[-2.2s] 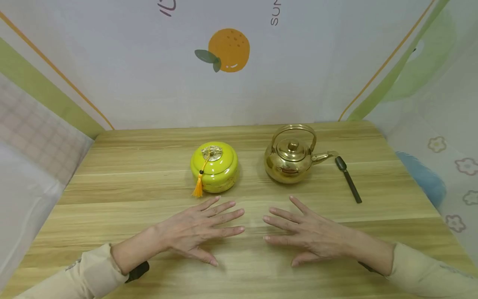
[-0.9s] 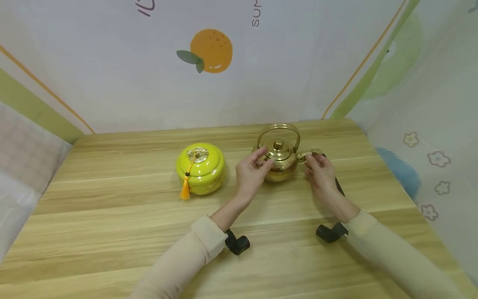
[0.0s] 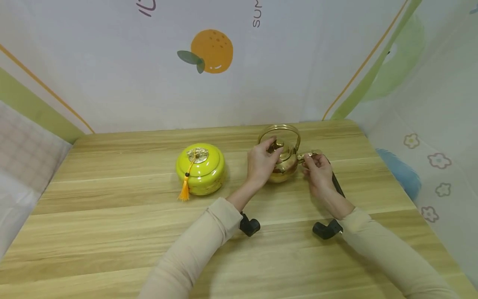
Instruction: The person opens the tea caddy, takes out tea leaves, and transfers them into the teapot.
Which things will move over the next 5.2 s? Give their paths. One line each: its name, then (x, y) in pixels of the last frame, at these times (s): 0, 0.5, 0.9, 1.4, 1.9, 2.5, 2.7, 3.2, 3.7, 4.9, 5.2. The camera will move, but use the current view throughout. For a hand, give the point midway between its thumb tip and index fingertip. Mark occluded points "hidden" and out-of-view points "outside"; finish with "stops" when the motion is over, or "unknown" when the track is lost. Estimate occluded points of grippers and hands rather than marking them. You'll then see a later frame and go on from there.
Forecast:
gold teapot lid: (280, 150) (281, 150) (281, 150) (277, 163) (276, 201) (271, 214) (271, 214) (270, 214) (265, 213) stops
left hand: (276, 142) (276, 142) (278, 141) (275, 156) (275, 195) (269, 213) (269, 213) (269, 213) (251, 202) (188, 162) (187, 156)
right hand: (304, 156) (305, 156) (305, 156) (305, 155) (304, 155) (305, 155) (304, 155) (304, 156) (312, 162) (234, 159) (221, 161)

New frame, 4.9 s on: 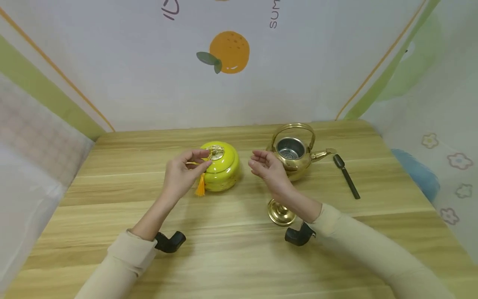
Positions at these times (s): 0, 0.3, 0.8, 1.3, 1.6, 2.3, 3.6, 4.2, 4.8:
left hand: (206, 159) (204, 153) (209, 151) stops
right hand: (249, 157) (236, 159) (228, 160) stops

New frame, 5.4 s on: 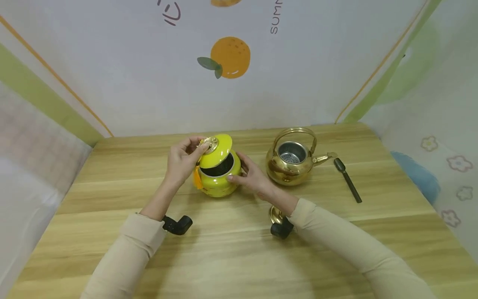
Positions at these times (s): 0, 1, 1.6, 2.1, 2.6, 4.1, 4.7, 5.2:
yellow tea caddy lid with tassel: (213, 149) (170, 193) (172, 205) (175, 207) stops
left hand: (202, 144) (162, 187) (166, 199) (168, 201) (169, 203) (199, 164) stops

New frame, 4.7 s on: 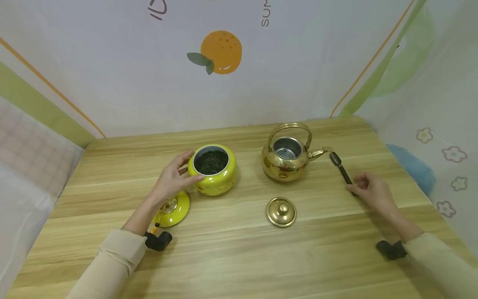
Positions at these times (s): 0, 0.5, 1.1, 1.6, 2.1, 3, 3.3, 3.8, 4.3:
dark wooden tea scoop: (344, 174) (344, 173) (355, 165) (353, 136) (266, 151) (227, 157) stops
right hand: (349, 183) (350, 188) (362, 178) (357, 155) (284, 162) (233, 152) (229, 151) (225, 153) (225, 156)

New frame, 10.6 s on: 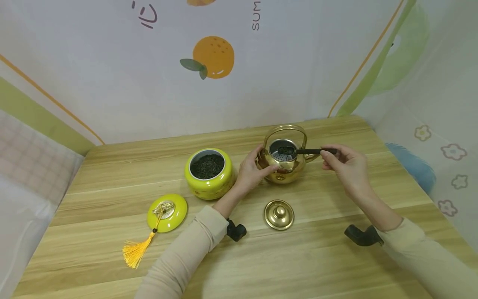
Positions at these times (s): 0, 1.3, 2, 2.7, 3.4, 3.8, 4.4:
dark wooden tea scoop: (307, 151) (306, 150) (249, 153) (223, 158) (221, 159) (216, 161) (214, 162)
left hand: (267, 155) (262, 158) (192, 167) (190, 171) (190, 171) unknown
right hand: (318, 150) (321, 151) (259, 149) (223, 151) (219, 157) (215, 160) (212, 160)

